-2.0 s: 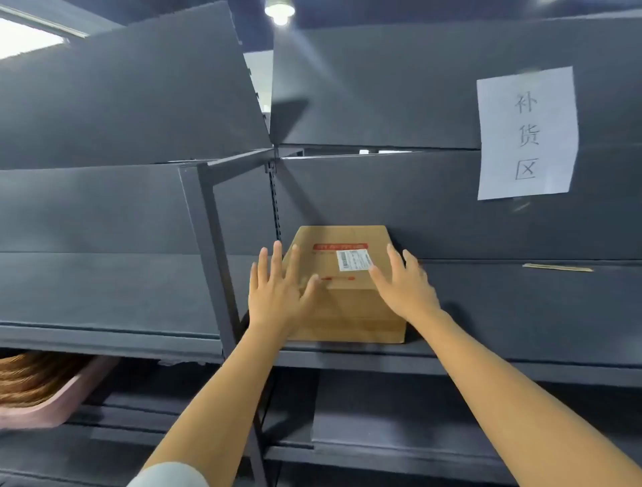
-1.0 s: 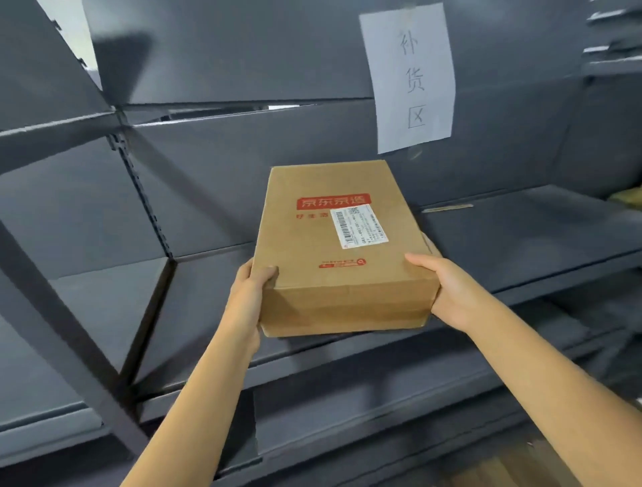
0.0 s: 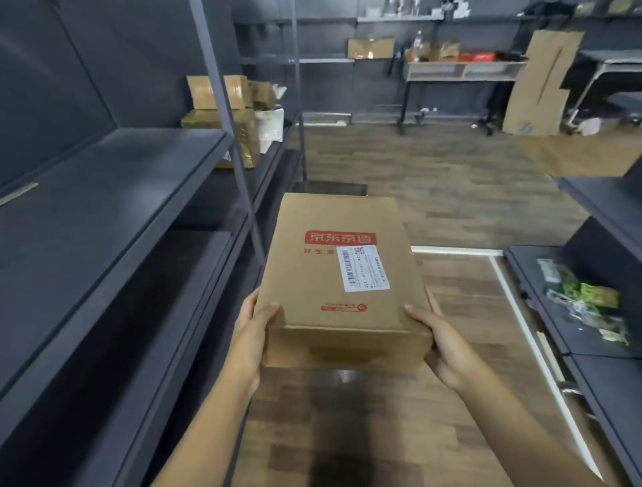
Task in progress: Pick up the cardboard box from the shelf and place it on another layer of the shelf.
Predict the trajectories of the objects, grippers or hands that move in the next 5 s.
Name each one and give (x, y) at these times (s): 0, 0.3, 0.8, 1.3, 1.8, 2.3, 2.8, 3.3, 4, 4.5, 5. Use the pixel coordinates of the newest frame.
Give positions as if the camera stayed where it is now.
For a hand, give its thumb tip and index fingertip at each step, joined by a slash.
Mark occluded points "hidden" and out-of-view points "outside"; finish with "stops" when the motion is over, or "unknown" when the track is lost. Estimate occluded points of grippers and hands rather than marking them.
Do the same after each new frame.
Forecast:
flat cardboard box with red logo: (344, 279) (343, 279) (372, 221) (390, 195) (364, 152) (344, 141) (340, 124) (312, 131) (253, 75) (240, 63) (233, 51)
left hand: (276, 302)/(272, 285) (280, 302)/(275, 283) (326, 238)/(318, 230) (355, 213)/(346, 210) (344, 163)/(330, 159) (330, 153)/(314, 150) (336, 140)/(320, 137) (321, 152)/(301, 156) (265, 108)/(241, 104) (249, 87)/(226, 72) (233, 73)/(215, 69)
right hand: (401, 310)/(403, 283) (395, 310)/(402, 283) (409, 246)/(407, 241) (424, 223)/(429, 208) (390, 170)/(395, 162) (367, 154)/(371, 149) (360, 135)/(357, 128) (326, 139)/(317, 133) (272, 96)/(264, 81) (256, 83)/(247, 80) (250, 78)/(240, 67)

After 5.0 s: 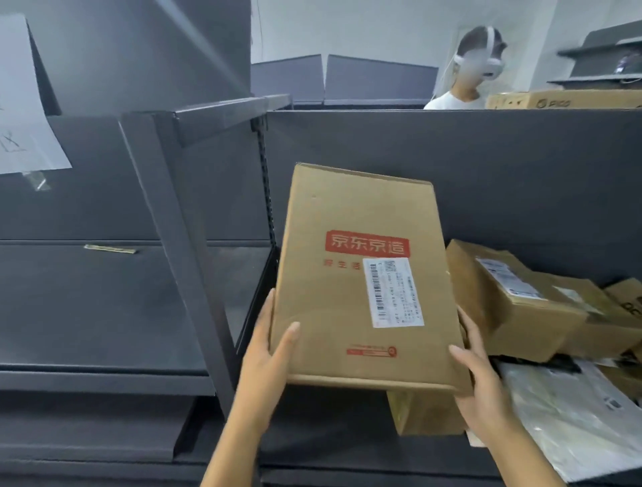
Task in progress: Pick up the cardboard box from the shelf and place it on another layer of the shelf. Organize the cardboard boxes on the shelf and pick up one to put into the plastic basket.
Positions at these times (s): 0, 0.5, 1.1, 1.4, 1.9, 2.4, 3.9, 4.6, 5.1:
flat cardboard box with red logo: (366, 279) (354, 266) (339, 316) (336, 342) (333, 386) (329, 361) (321, 345) stops
small cardboard box with white shipping label: (514, 299) (514, 299) (514, 299) (514, 299) (514, 299) (514, 299) (505, 287) (452, 243) (463, 236)
left hand: (302, 315)/(277, 282) (281, 325)/(286, 300) (280, 305)/(280, 287) (282, 375)/(265, 335) (328, 465)/(283, 398) (313, 418)/(291, 375) (516, 284)/(491, 268) (415, 283)/(422, 253) (423, 246)/(429, 230)
right hand: (444, 342)/(449, 303) (422, 347)/(448, 274) (410, 310)/(413, 288) (399, 373)/(402, 336) (383, 429)/(393, 394) (359, 414)/(386, 371) (555, 288)/(563, 278) (477, 278)/(504, 230) (516, 240)/(527, 218)

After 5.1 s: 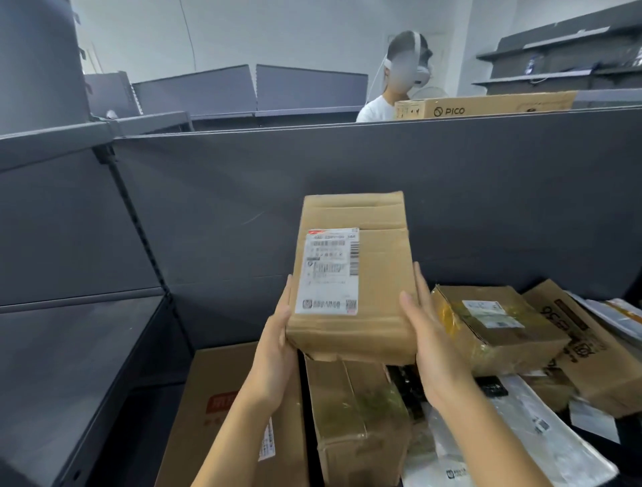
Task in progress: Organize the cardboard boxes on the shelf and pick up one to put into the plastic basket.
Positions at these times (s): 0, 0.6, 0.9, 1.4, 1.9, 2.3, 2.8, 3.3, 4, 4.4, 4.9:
small cardboard box with white shipping label: (353, 276) (345, 266) (327, 270) (205, 352) (201, 373) (200, 367) (196, 374) stops
cardboard box with green tape and handwriting: (358, 422) (358, 422) (358, 422) (358, 422) (358, 422) (358, 422) (358, 422) (347, 393) (350, 331) (365, 325) (385, 318)
left hand: (296, 301)/(310, 275) (342, 316)/(314, 262) (308, 328)/(282, 272) (158, 351)/(162, 337) (159, 387)/(156, 372) (159, 382)/(152, 367) (281, 353)/(270, 328) (328, 399)/(320, 384) (310, 336)/(324, 315) (320, 350)/(296, 336) (381, 332)/(348, 293)
right hand: (399, 285)/(414, 253) (403, 314)/(394, 278) (383, 316)/(377, 280) (238, 346)/(254, 320) (227, 368)/(246, 348) (226, 362)/(246, 345) (348, 343)/(364, 333) (368, 370)/(376, 348) (379, 320)/(399, 289) (406, 336)/(417, 295) (408, 340)/(443, 296)

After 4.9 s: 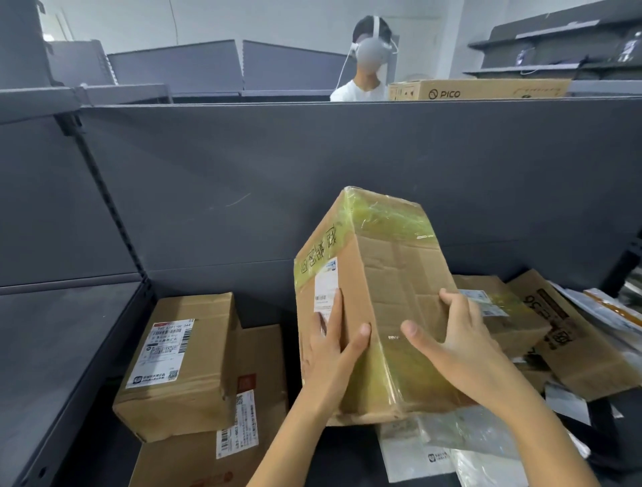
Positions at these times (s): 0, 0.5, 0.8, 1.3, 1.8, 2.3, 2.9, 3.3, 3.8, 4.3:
cardboard box with green tape and handwriting: (376, 306) (371, 313) (373, 321) (372, 314) (359, 294) (342, 298) (336, 272) (348, 300) (339, 295) (322, 262)
left hand: (372, 320)/(337, 280) (396, 336)/(361, 287) (403, 339)/(393, 300) (312, 319)/(320, 310) (286, 316)/(285, 306) (204, 254)/(261, 263) (253, 332)/(266, 305) (273, 323)/(278, 318) (271, 352)/(250, 283) (256, 340)/(265, 302)
right hand: (401, 328)/(434, 284) (379, 336)/(426, 293) (404, 352)/(428, 303) (443, 364)/(433, 303) (420, 286)/(422, 278) (393, 258)/(386, 222) (326, 225)/(341, 187) (307, 237)/(310, 202) (296, 225)/(297, 192) (401, 267)/(483, 243)

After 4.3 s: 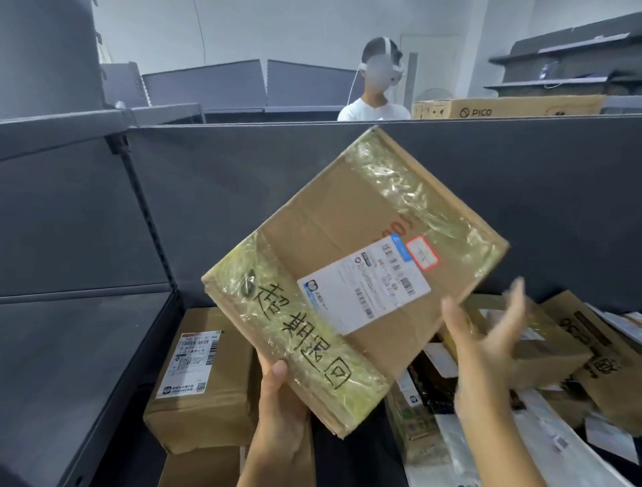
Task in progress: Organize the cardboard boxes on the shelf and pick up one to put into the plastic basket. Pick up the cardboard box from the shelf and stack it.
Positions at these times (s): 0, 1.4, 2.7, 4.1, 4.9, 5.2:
cardboard box with green tape and handwriting: (356, 281) outside outside outside hidden hidden
left hand: (293, 360)/(295, 319) outside/(627, 430) outside outside outside/(412, 470) (391, 425)/(383, 398)
right hand: (443, 291)/(525, 266) outside outside outside (562, 483)/(579, 467) (499, 401)/(517, 391)

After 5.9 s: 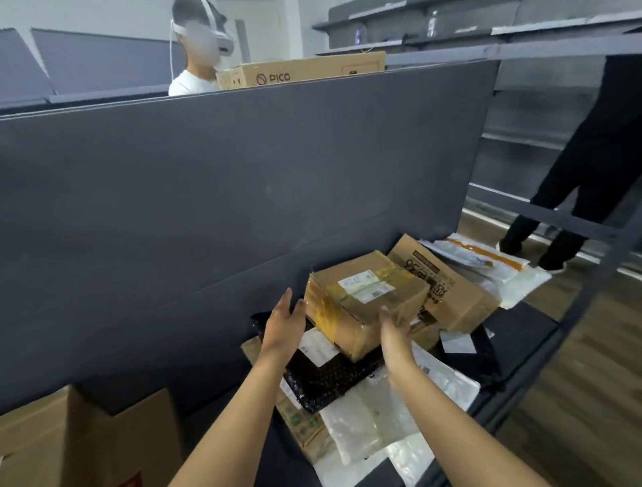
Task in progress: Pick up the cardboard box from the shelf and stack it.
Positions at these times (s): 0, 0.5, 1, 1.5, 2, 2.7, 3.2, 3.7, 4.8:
small cardboard box with white shipping label: (45, 442) (45, 442) (45, 442) (45, 442) (45, 442) (45, 442) (45, 442) (45, 442) outside
small cardboard box with yellow tape: (365, 301) (364, 292) (362, 273) (253, 287) (166, 299) (184, 303) (167, 343) (165, 377) (144, 401)
left hand: (301, 298)/(290, 284) (328, 279)/(311, 275) (265, 271)/(258, 271) (200, 305)/(202, 283) (111, 343)/(163, 322) (85, 325)/(108, 290) (72, 381)/(68, 353) (85, 411)/(90, 380) outside
right hand: (383, 306)/(403, 311) (360, 303)/(367, 310) (372, 312)/(395, 282) (296, 291)/(297, 267) (193, 351)/(230, 250) (251, 266)/(211, 290) (254, 350)/(235, 296) (207, 359)/(218, 325) (184, 362)/(183, 351)

